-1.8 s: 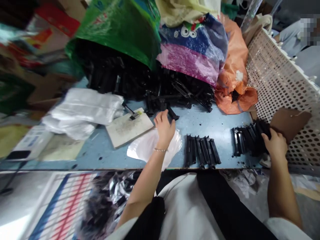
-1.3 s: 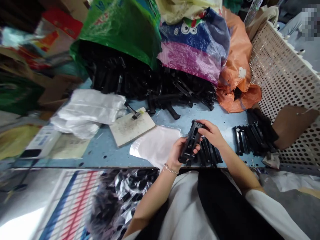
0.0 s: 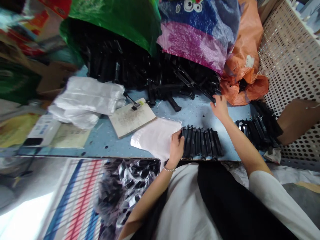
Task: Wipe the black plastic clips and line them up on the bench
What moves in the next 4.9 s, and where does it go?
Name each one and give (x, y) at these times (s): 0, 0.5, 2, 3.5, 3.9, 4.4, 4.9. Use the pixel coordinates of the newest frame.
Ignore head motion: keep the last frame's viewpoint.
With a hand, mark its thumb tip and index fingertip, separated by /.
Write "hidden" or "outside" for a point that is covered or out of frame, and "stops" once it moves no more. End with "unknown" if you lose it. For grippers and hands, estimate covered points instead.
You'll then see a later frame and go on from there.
black plastic clip pair: hidden hidden (192, 131) hidden (182, 137) (183, 131) (170, 124)
black plastic clip pair: (185, 142) (196, 142) stops
left hand: (183, 135)/(180, 131) (192, 132)/(191, 125) (196, 132)/(188, 114) unknown
right hand: (210, 103)/(211, 99) (226, 106)/(225, 101) (200, 118)/(199, 128) (203, 144)/(205, 138) (200, 148)/(200, 133) (188, 144)/(187, 141) (174, 137)/(173, 135)

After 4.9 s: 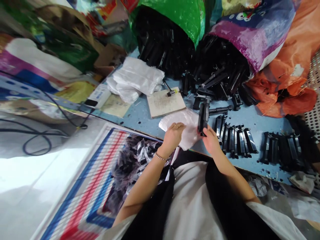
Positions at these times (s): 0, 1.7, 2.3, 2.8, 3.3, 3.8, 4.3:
black plastic clip pair: (203, 117) (219, 117) (202, 139) (200, 137) (202, 138) (169, 146) hidden
black plastic clip pair: (220, 130) (220, 130) (220, 130) (220, 130) (220, 130) (220, 130) (222, 137)
small clear plastic bag: (181, 127) (186, 126) (186, 126) (186, 126) (196, 123) (170, 144) hidden
left hand: (182, 129)/(188, 128) (193, 131)/(194, 133) (188, 137)/(198, 128) (180, 142)/(190, 129) (184, 143)/(189, 132) (174, 168)/(181, 160) (169, 158)/(166, 161)
right hand: (205, 130)/(202, 128) (224, 127)/(224, 124) (202, 145)/(200, 149) (202, 145)/(202, 147) (202, 146)/(199, 150) (208, 150)/(205, 142) (223, 143)/(225, 134)

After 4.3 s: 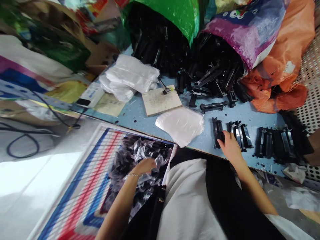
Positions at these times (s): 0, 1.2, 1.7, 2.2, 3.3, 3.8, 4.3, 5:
black plastic clip pair: (218, 133) (198, 130) hidden hidden hidden hidden hidden hidden
black plastic clip pair: (235, 134) (235, 134) (235, 136) (220, 135) (199, 132) (168, 147) hidden hidden
black plastic clip pair: (245, 136) (245, 136) (245, 136) (245, 136) (245, 136) (245, 136) (239, 133) (205, 134)
small clear plastic bag: (181, 125) (193, 126) hidden hidden hidden hidden hidden hidden
small clear plastic bag: hidden hidden (182, 125) (182, 125) (186, 123) (166, 146) hidden hidden
left hand: (166, 156)/(163, 158) (192, 142)/(202, 132) (159, 167)/(160, 164) (180, 141)/(180, 140) (187, 135)/(195, 125) (169, 167)/(174, 160) (171, 150)/(169, 153) (186, 124)/(186, 125)
right hand: (219, 139)/(221, 131) (200, 137)/(200, 140) (228, 139)/(229, 134) (224, 141)/(224, 140) (199, 135)/(195, 140) (219, 141)/(217, 135) (239, 139)/(238, 138) (205, 140)/(201, 142)

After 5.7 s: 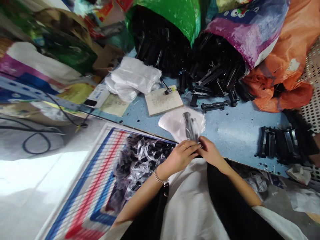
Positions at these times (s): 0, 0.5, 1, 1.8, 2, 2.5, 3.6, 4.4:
black plastic clip: (215, 106) (213, 105) (213, 134) (213, 131) (220, 136) hidden hidden hidden
black plastic clip: hidden hidden (237, 96) (237, 96) (236, 94) (227, 124) (215, 137) hidden
black plastic clip: hidden hidden hidden hidden hidden hidden (222, 108) (234, 133)
left hand: (192, 156)/(199, 147) (156, 156)/(155, 158) (220, 135)/(215, 130) (216, 125)/(212, 125) (222, 133)/(219, 123) (227, 125)/(224, 118) (212, 133)/(214, 129) (215, 131)/(216, 125)
right hand: (196, 147)/(194, 144) (216, 106)/(215, 104) (221, 135)/(217, 136) (222, 125)/(219, 129) (232, 97)/(236, 94) (230, 139)/(232, 128) (223, 111)/(224, 111) (235, 141)/(231, 141)

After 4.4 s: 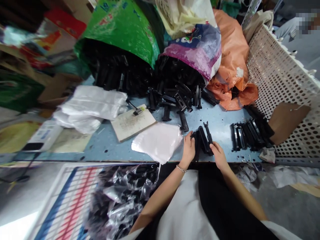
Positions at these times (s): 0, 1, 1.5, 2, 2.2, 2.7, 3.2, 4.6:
black plastic clip: (209, 136) (214, 140) (194, 138) (181, 147) (188, 147) hidden hidden hidden
black plastic clip: (183, 121) (183, 121) (183, 121) (183, 116) (181, 115) (187, 126) (182, 131) hidden
left hand: (192, 138)/(192, 132) (200, 138)/(198, 132) (198, 133)/(195, 134) (182, 141)/(179, 137) (189, 143)/(187, 137) (184, 130)/(189, 128) (186, 127)/(185, 127) (193, 130)/(187, 120)
right hand: (211, 143)/(208, 144) (216, 146)/(213, 148) (202, 128)/(201, 135) (183, 126)/(185, 126) (184, 118)/(184, 118) (193, 129)/(190, 131) (190, 123)/(191, 133) (195, 118)/(197, 124)

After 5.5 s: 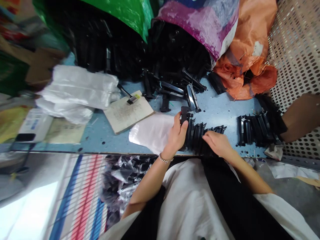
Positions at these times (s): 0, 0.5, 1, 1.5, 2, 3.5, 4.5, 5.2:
black plastic clip pair: (188, 129) (186, 132) (183, 131) (177, 117) (177, 136) hidden hidden hidden
black plastic clip pair: hidden (196, 126) (196, 126) (196, 126) (196, 126) (185, 140) (182, 143) (182, 137)
right hand: (202, 138)/(206, 140) (222, 128)/(223, 119) (189, 145)/(189, 134) (183, 128)/(177, 130) (187, 140)/(180, 145) (191, 144)/(186, 141) (183, 150)/(183, 152) (181, 143)/(176, 147)

